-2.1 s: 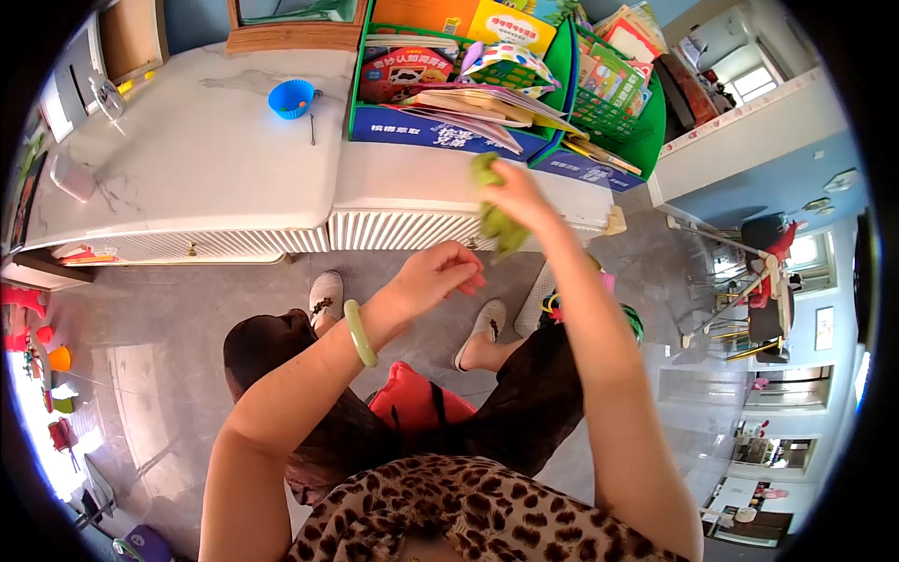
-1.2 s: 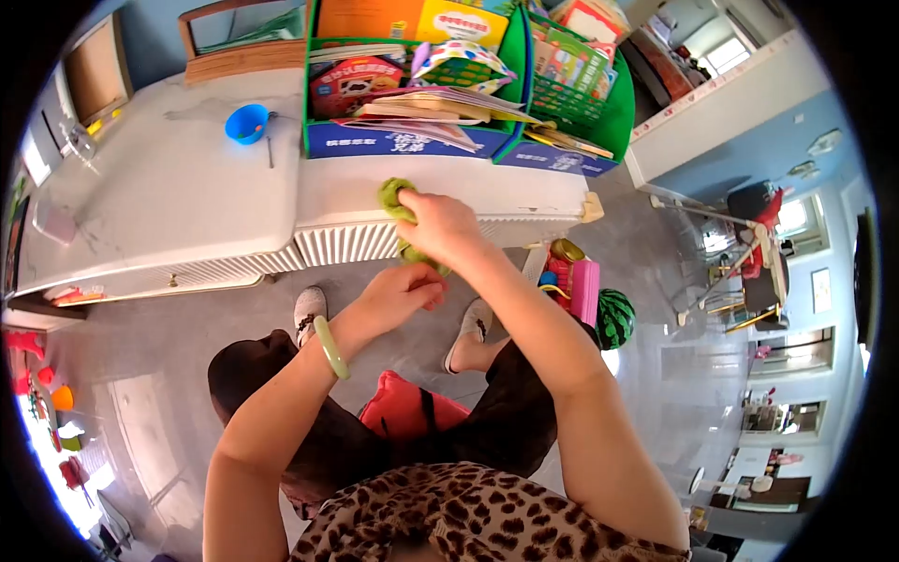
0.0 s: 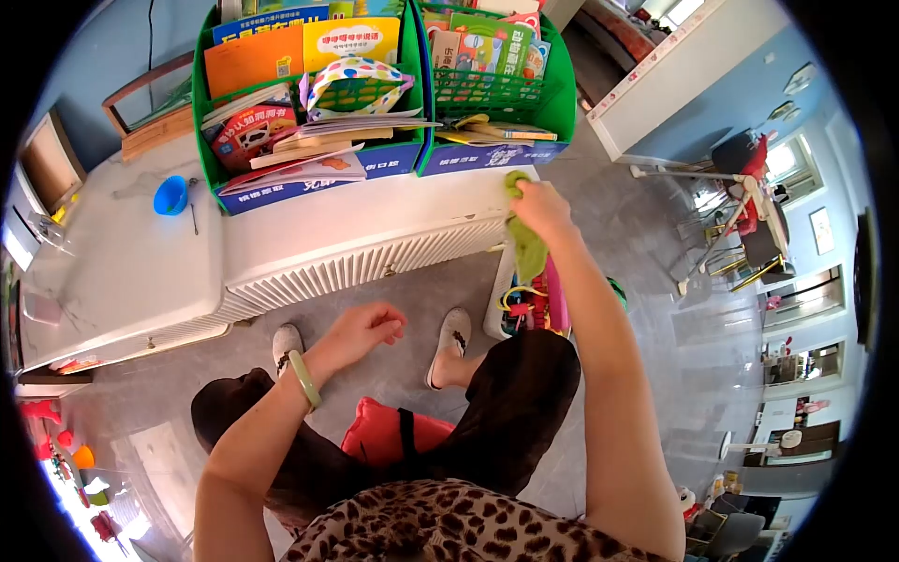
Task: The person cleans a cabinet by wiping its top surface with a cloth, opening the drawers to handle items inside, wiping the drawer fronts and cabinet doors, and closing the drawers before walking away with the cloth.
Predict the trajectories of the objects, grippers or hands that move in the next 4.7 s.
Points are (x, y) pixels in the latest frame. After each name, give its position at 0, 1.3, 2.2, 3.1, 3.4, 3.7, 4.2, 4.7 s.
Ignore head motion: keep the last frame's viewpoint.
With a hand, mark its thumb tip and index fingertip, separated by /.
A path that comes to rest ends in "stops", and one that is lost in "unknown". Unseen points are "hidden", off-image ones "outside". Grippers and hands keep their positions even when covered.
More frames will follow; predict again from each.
green cleaning cloth: (524, 229) (536, 210) (526, 225) (492, 255) (493, 237) (497, 256) (495, 248) (499, 248)
left hand: (399, 324)/(403, 324) (396, 323)/(399, 321) (394, 330)/(398, 324) (377, 324)/(380, 321) (385, 326)/(389, 324) stops
right hand: (516, 199)/(519, 192) (529, 184)/(532, 173) (521, 198)/(529, 194) (498, 241)/(515, 233) (492, 233)/(507, 227) (502, 237)/(514, 231) (504, 229)/(517, 223) (513, 225)/(522, 221)

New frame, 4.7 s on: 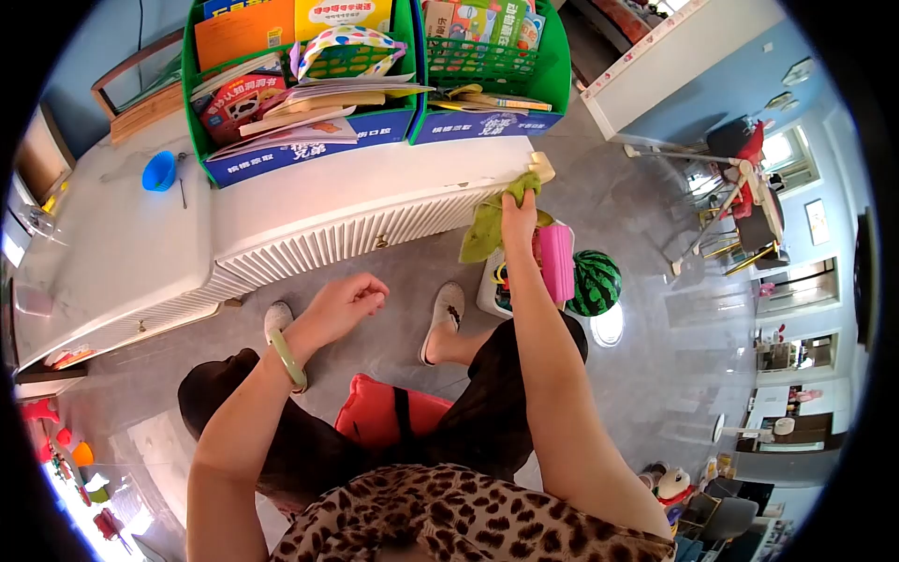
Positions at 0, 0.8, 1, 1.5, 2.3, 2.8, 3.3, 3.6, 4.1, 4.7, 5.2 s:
green cleaning cloth: (493, 218) (388, 243) (297, 254) (281, 271) (308, 267) (251, 288) (275, 287) (302, 272) (237, 298) (384, 264) (291, 266)
left hand: (380, 298)/(383, 296) (364, 339)/(364, 330) (353, 382)/(351, 372) (319, 387)/(318, 376) (334, 385)/(332, 368) (311, 394)/(312, 375) (313, 392)/(313, 371) (310, 390)/(310, 370) (314, 387)/(317, 364) (321, 382)/(320, 363) (323, 381)/(324, 361)
right hand: (507, 194)/(516, 191) (387, 222)/(400, 207) (293, 259)/(304, 239) (292, 285)/(295, 269) (314, 272)/(318, 253) (258, 291)/(263, 271) (276, 284)/(281, 265) (302, 271)/(307, 252) (241, 301)/(244, 281) (381, 268)/(390, 251) (295, 256)/(305, 235)

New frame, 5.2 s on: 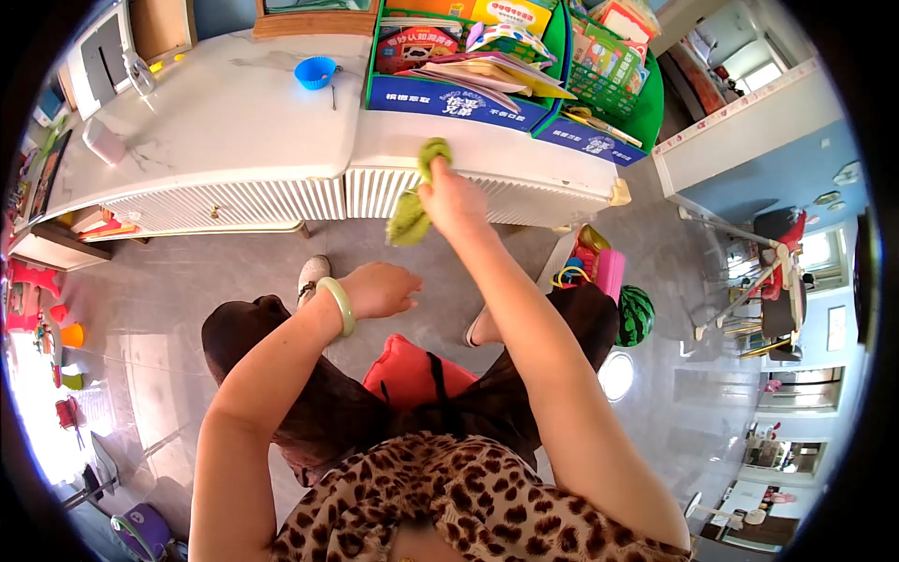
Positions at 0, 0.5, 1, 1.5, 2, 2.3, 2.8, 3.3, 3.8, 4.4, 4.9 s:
green cleaning cloth: (419, 194) (513, 217) (504, 190) (583, 213) (543, 230) (575, 245) (607, 268) (451, 289) (373, 278) (547, 274) (433, 280)
white ribbed drawer with brass knob: (492, 201) (492, 201) (492, 201) (492, 201) (492, 201) (492, 201) (487, 213) (487, 266) (484, 263) (492, 280) (495, 271)
left hand: (411, 306)/(415, 290) (403, 311)/(406, 294) (428, 304)/(431, 290) (416, 305)/(420, 291) (416, 272)/(417, 260) (488, 229)/(485, 211) (482, 236)/(486, 228) (496, 301)/(503, 282) (488, 301)/(490, 281) (391, 277)/(388, 247) (374, 280)/(373, 254)
right hand: (427, 186)/(440, 173) (510, 218)/(526, 207) (504, 201)/(515, 189) (588, 210)/(601, 200) (553, 216)/(565, 211) (594, 231)/(599, 226) (621, 259)/(624, 252) (451, 290)/(460, 270) (384, 300)/(390, 279) (540, 291)/(549, 277) (439, 299)/(446, 282)

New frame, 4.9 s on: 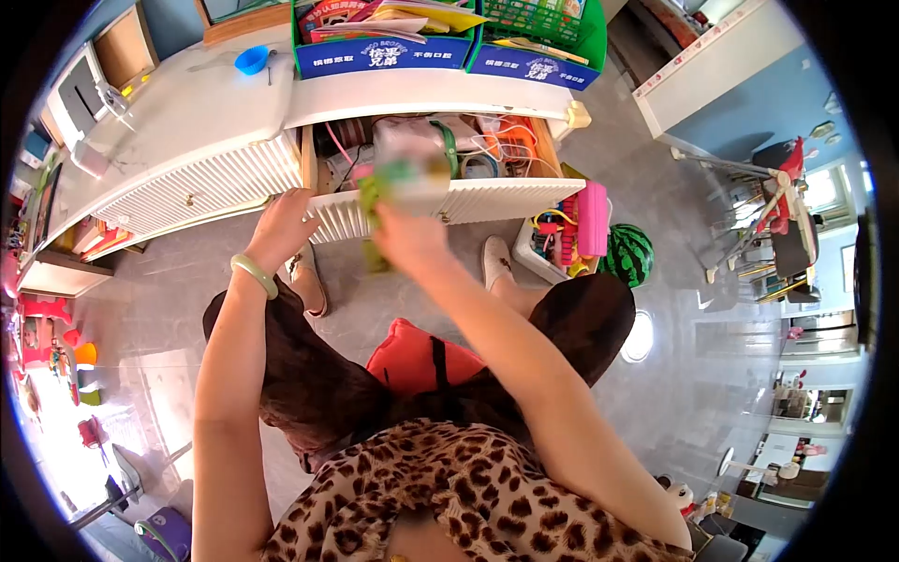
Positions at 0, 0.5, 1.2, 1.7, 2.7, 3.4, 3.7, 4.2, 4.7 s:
green cleaning cloth: (371, 214) (504, 185) (576, 200) (504, 271) (441, 280) (393, 277) (429, 280) (373, 217) (318, 196)
left hand: (314, 221)/(312, 198) (319, 220)/(313, 194) (316, 219)/(314, 193) (314, 218)/(314, 192) (411, 259)/(413, 263) (366, 218)/(402, 230) (392, 262)/(400, 257) (292, 237)/(275, 221) (299, 215)/(299, 201)
right hand: (379, 231)/(386, 214) (501, 210)/(508, 200) (580, 200)/(587, 197) (528, 256)/(513, 247) (467, 279)/(458, 275) (417, 318)/(403, 274) (480, 272)/(451, 242) (369, 216)/(374, 178) (338, 215)/(335, 205)

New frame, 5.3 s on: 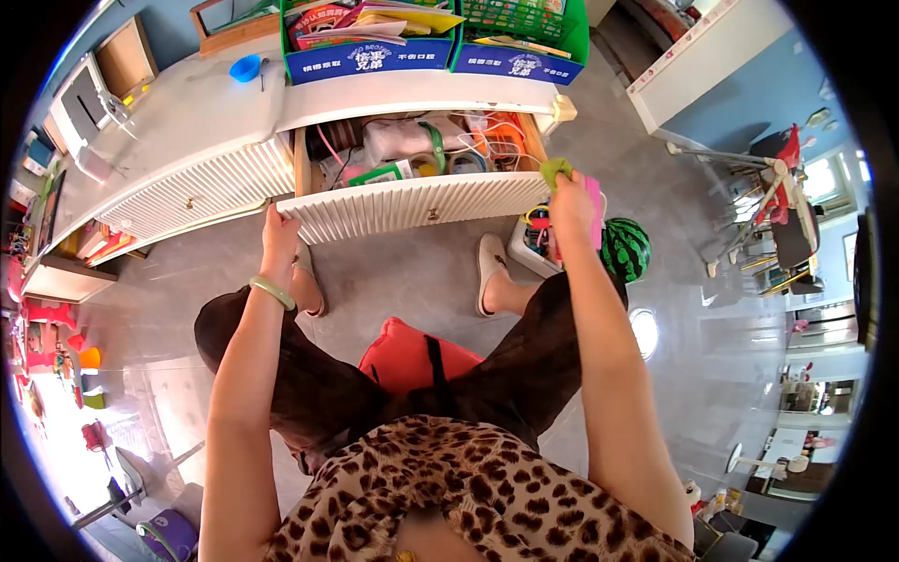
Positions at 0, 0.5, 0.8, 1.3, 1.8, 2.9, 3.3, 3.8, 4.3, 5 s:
green cleaning cloth: (555, 174) (290, 207) (496, 187) (342, 202) (380, 190) (454, 182) (340, 202) (325, 204) (451, 184) (501, 181)
right hand: (559, 189)/(559, 184) (312, 225)/(307, 219) (511, 201)/(508, 192) (361, 219)/(356, 206) (393, 209)/(391, 196) (459, 199)/(465, 182) (360, 225)/(357, 208) (337, 223)/(339, 209) (449, 202)/(453, 188) (501, 194)/(505, 183)

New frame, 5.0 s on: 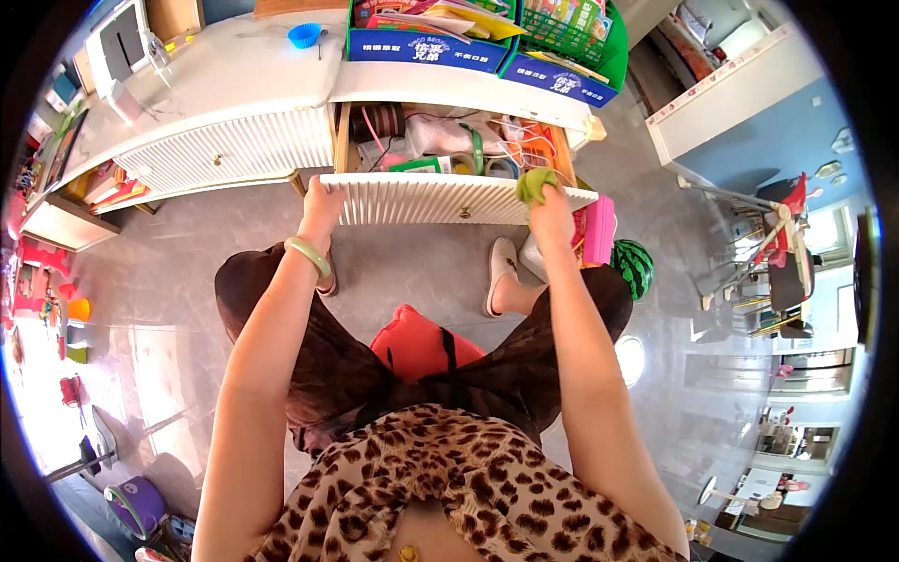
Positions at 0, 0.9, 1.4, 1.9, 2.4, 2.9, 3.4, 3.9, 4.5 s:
green cleaning cloth: (537, 185) (541, 185) (596, 188) (576, 182) (517, 180) (446, 260) (435, 259) (387, 246) (346, 279)
white ribbed drawer with brass knob: (464, 200) (466, 200) (461, 202) (461, 195) (460, 190) (457, 140) stops
left hand: (339, 191)/(329, 182) (346, 198)/(334, 182) (340, 193)/(326, 183) (341, 187)/(325, 176) (350, 184)/(320, 170) (350, 129)/(334, 135) (361, 134)/(359, 131) (224, 171)/(215, 171) (226, 172)/(223, 163)
right hand: (536, 197)/(540, 188) (546, 207)/(549, 200) (590, 208)/(597, 199) (570, 201)/(575, 184) (509, 207)/(511, 185) (470, 275)/(460, 255) (457, 278)/(449, 254) (407, 254)/(396, 232) (364, 287)/(357, 266)

